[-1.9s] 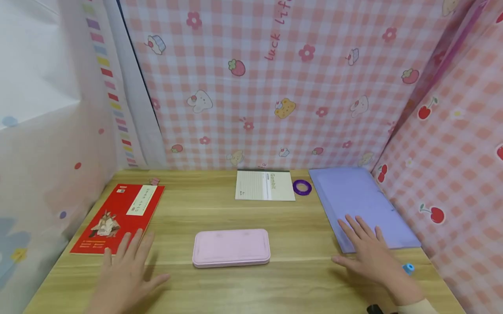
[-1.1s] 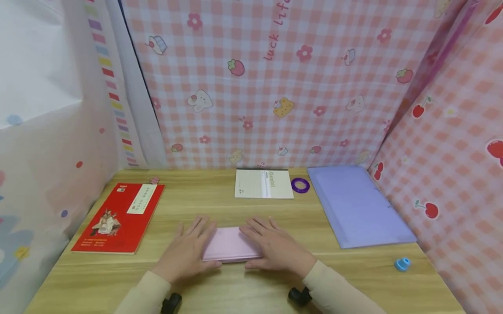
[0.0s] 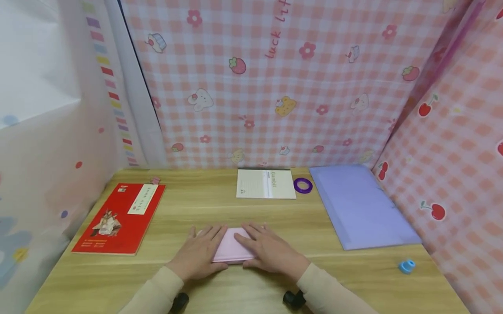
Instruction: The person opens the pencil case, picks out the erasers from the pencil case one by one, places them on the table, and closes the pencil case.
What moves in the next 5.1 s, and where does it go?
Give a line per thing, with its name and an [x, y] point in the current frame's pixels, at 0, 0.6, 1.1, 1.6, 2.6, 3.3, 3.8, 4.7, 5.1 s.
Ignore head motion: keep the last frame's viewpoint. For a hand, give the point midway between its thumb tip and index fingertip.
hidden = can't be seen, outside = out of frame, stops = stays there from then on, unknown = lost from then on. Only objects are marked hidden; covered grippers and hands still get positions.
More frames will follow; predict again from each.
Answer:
pink pencil case: [233, 245] [232, 245] [232, 245] [232, 244] [234, 242] [233, 235] [234, 233] [228, 233] [227, 233]
left hand: [227, 241] [227, 241] [227, 241] [228, 241] [209, 224] [210, 231] [209, 234] [205, 237] [205, 240]

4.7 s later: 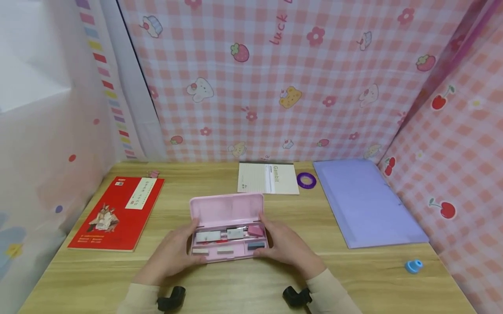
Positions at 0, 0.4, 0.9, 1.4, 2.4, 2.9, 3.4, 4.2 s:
long white eraser: [208, 236] [208, 236] [208, 236] [208, 236] [204, 239] [257, 219] [299, 220] [298, 217]
right hand: [255, 228] [254, 229] [228, 233] [214, 233] [213, 232] [264, 213] [302, 212] [295, 213]

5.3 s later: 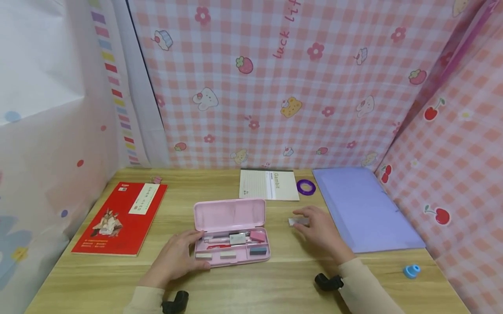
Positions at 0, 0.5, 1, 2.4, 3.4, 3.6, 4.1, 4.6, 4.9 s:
small off-white printed eraser: [237, 238] [237, 238] [237, 239] [286, 218] [279, 212] stops
left hand: [210, 243] [210, 243] [210, 244] [215, 255] stops
right hand: [290, 216] [245, 233] [238, 235] [285, 211] [274, 210] [274, 211] [274, 211] [269, 221] [255, 231]

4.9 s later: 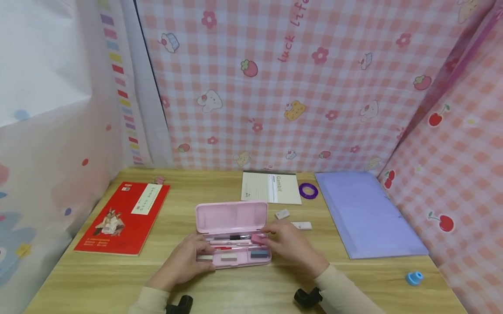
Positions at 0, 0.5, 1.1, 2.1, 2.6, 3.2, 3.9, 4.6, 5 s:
pink eraser: [258, 238] [258, 239] [263, 231] [308, 214] stops
right hand: [257, 233] [251, 235] [258, 228] [299, 211] [299, 211] [300, 209] [271, 232] [251, 249] [250, 250]

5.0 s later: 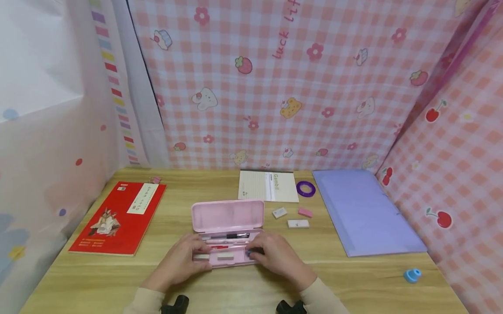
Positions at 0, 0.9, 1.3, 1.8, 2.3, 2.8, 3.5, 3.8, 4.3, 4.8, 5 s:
blue eraser: [253, 252] [269, 232] [279, 234] [281, 234] stops
small white eraser: [226, 256] [226, 256] [226, 256] [226, 256] [226, 256] [226, 256] [226, 256] [223, 256] [227, 252] [301, 234] [305, 240]
right hand: [247, 248] [264, 228] [275, 228] [274, 229] [275, 229] [275, 228] [225, 248] [222, 251] [226, 249] [294, 232] [300, 235]

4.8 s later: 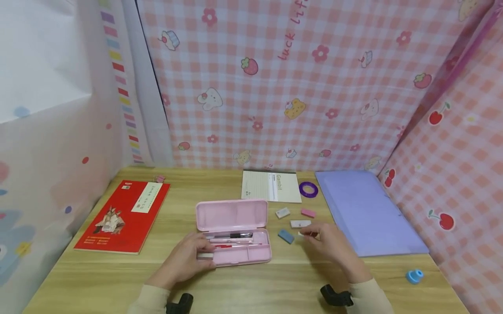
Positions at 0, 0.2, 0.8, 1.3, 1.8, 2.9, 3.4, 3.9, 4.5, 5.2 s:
small white eraser: [205, 256] [205, 256] [205, 256] [205, 256] [205, 256] [205, 256] [205, 256] [206, 252] [284, 252] [307, 256]
left hand: [216, 253] [216, 254] [216, 254] [216, 254] [216, 254] [209, 251] [206, 255] stops
right hand: [297, 232] [303, 235] [301, 236] [304, 238] [304, 238] [229, 251] [211, 251] [209, 252] [285, 248] [306, 252]

